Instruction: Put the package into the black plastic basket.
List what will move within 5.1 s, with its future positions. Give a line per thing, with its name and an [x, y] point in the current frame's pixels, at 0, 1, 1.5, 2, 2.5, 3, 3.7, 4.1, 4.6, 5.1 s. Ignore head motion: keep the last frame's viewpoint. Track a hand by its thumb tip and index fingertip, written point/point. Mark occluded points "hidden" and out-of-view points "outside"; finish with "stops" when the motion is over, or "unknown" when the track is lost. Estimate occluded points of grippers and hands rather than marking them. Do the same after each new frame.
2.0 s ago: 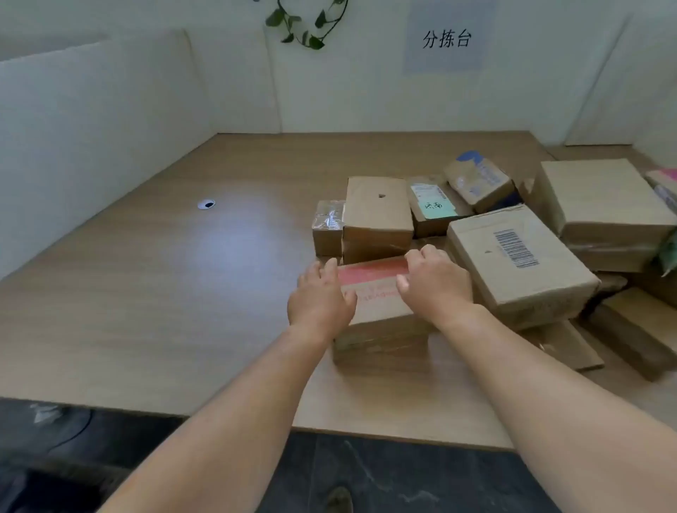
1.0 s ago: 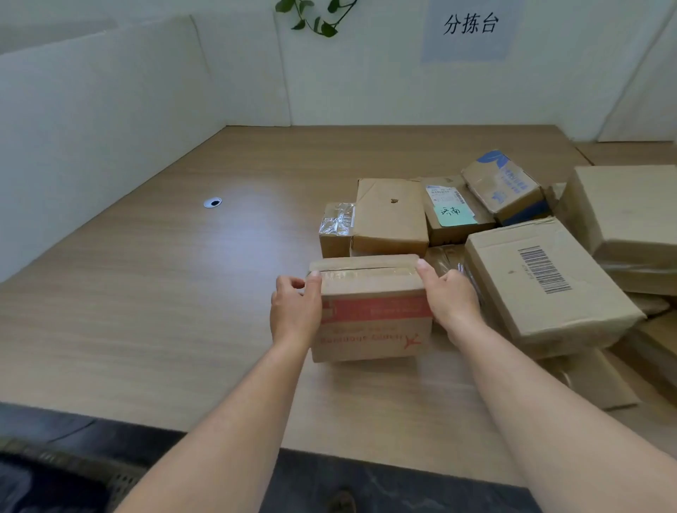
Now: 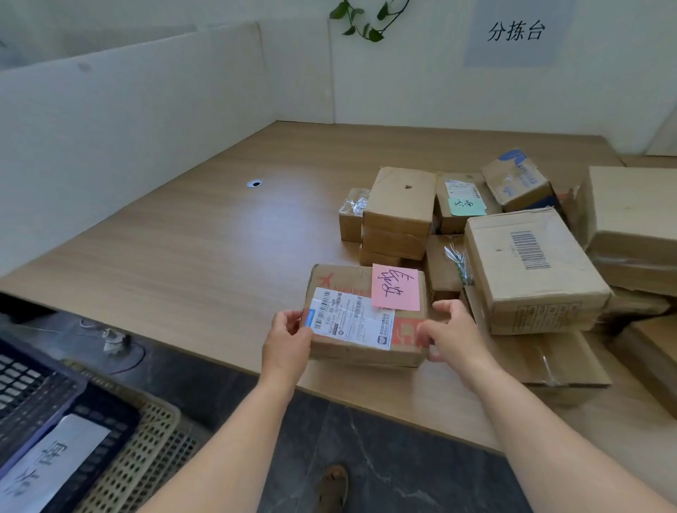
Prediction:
cardboard box with red print and pink note: [365, 314] [353, 334] [265, 334] outside outside outside outside outside outside outside
left hand: [306, 321]/[303, 312] [331, 350]/[314, 318] [252, 381]/[223, 326] outside outside outside outside outside outside outside
right hand: [417, 328]/[428, 306] [376, 360]/[386, 314] [299, 370]/[309, 310] [65, 447]/[74, 368] outside outside outside outside outside outside

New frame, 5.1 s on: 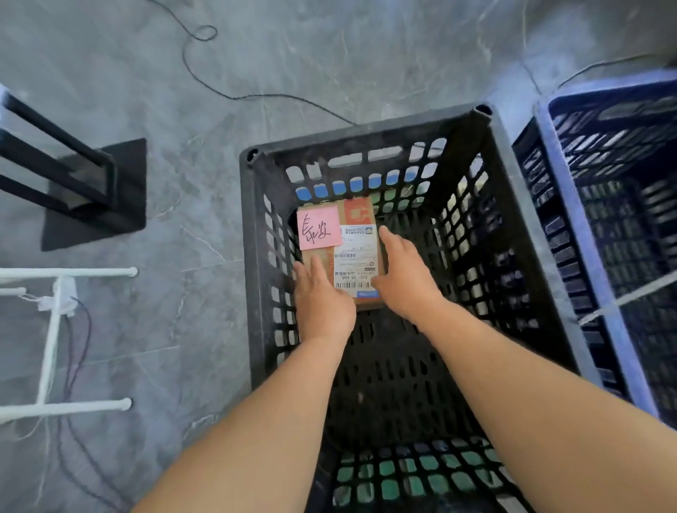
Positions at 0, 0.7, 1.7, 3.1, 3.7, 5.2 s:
cardboard box with red print and pink note: [341, 251] [367, 281] stops

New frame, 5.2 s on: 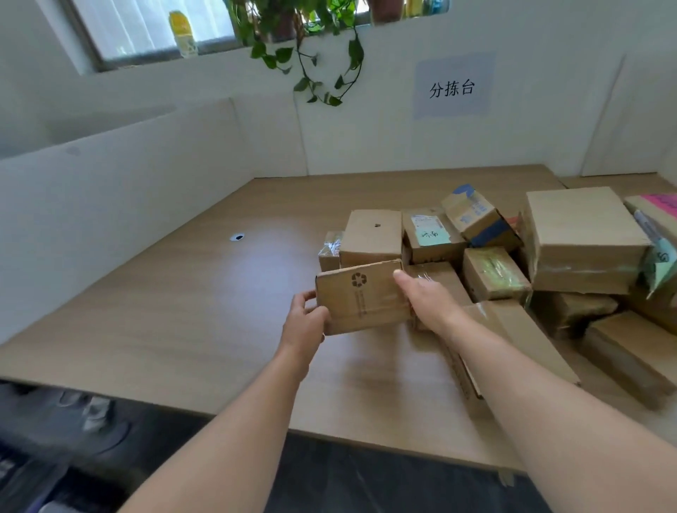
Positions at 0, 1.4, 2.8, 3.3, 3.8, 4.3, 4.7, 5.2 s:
cardboard box with barcode and pink note: [362, 297] [327, 362] [269, 352] [160, 370] outside outside outside outside
left hand: [323, 313]/[322, 293] [294, 360]/[279, 379] [260, 405]/[238, 355] [158, 431]/[121, 378] outside outside outside outside
right hand: [396, 269]/[393, 291] [370, 339]/[398, 318] [307, 380]/[297, 335] [212, 393]/[194, 343] outside outside outside outside

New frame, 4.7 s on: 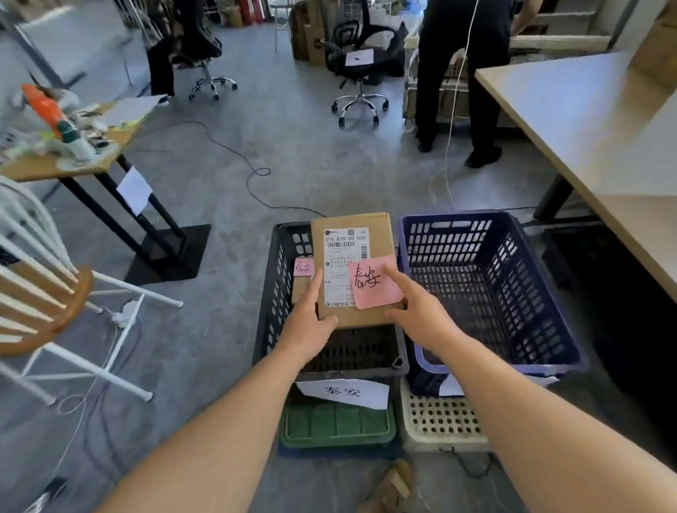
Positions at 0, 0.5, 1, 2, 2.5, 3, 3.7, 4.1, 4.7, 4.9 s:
cardboard box with barcode and pink note: [357, 271] [333, 238] [312, 253] [304, 259] [304, 259] [304, 259] [304, 259] hidden hidden hidden
left hand: [334, 317]/[319, 266] [316, 275]/[305, 237] [298, 282]/[295, 252] [311, 241]/[303, 216] [369, 202]/[351, 174] [453, 251]/[444, 203] outside unknown
right hand: [389, 310]/[385, 262] [358, 269]/[354, 235] [333, 279]/[332, 253] [334, 243]/[336, 220] [389, 206]/[406, 161] [474, 273]/[527, 222] outside unknown

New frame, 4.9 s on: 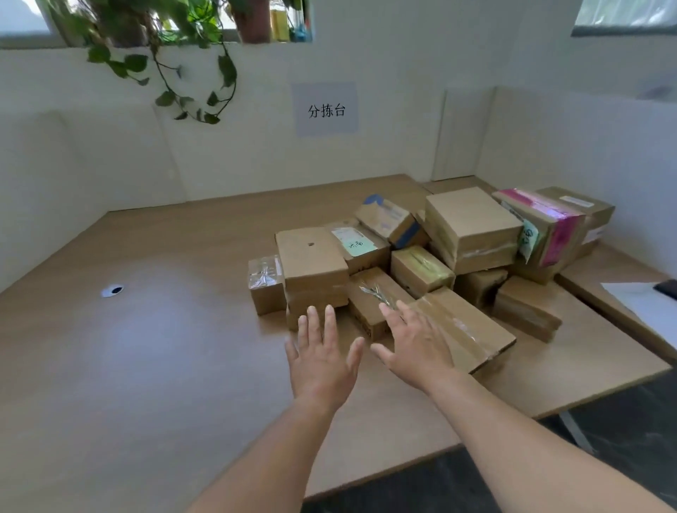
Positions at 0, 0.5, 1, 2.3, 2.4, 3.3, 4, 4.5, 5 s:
cardboard box with green note and shipping label: [312, 265] [312, 265] [309, 262] [284, 330] [288, 344] [285, 395] [292, 382] [278, 385] [262, 401]
left hand: [358, 334]/[327, 301] [297, 253]/[273, 238] [295, 262]/[277, 254] [249, 358]/[239, 341] [252, 371]/[246, 347] [265, 407]/[243, 406] [241, 409]/[202, 408] [239, 418]/[209, 388] [230, 458]/[197, 418]
right hand: [370, 340]/[382, 297] [324, 254]/[335, 233] [322, 259]/[339, 238] [320, 322]/[321, 284] [320, 335]/[314, 284] [341, 373]/[346, 332] [331, 349]/[351, 322] [314, 360]/[308, 341] [310, 406]/[293, 352]

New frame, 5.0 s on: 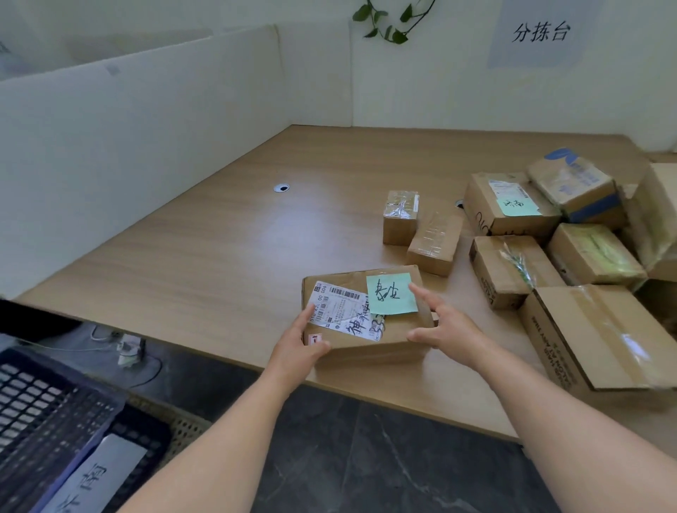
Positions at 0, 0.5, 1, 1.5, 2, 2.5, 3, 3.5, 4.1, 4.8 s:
cardboard box with green note and shipping label: [366, 312] [77, 412] hidden hidden hidden outside outside outside outside outside
left hand: [330, 340]/[314, 299] [139, 412]/[115, 357] outside outside outside outside outside outside outside outside
right hand: [406, 335]/[407, 282] [246, 363]/[232, 316] outside outside outside outside outside outside outside outside

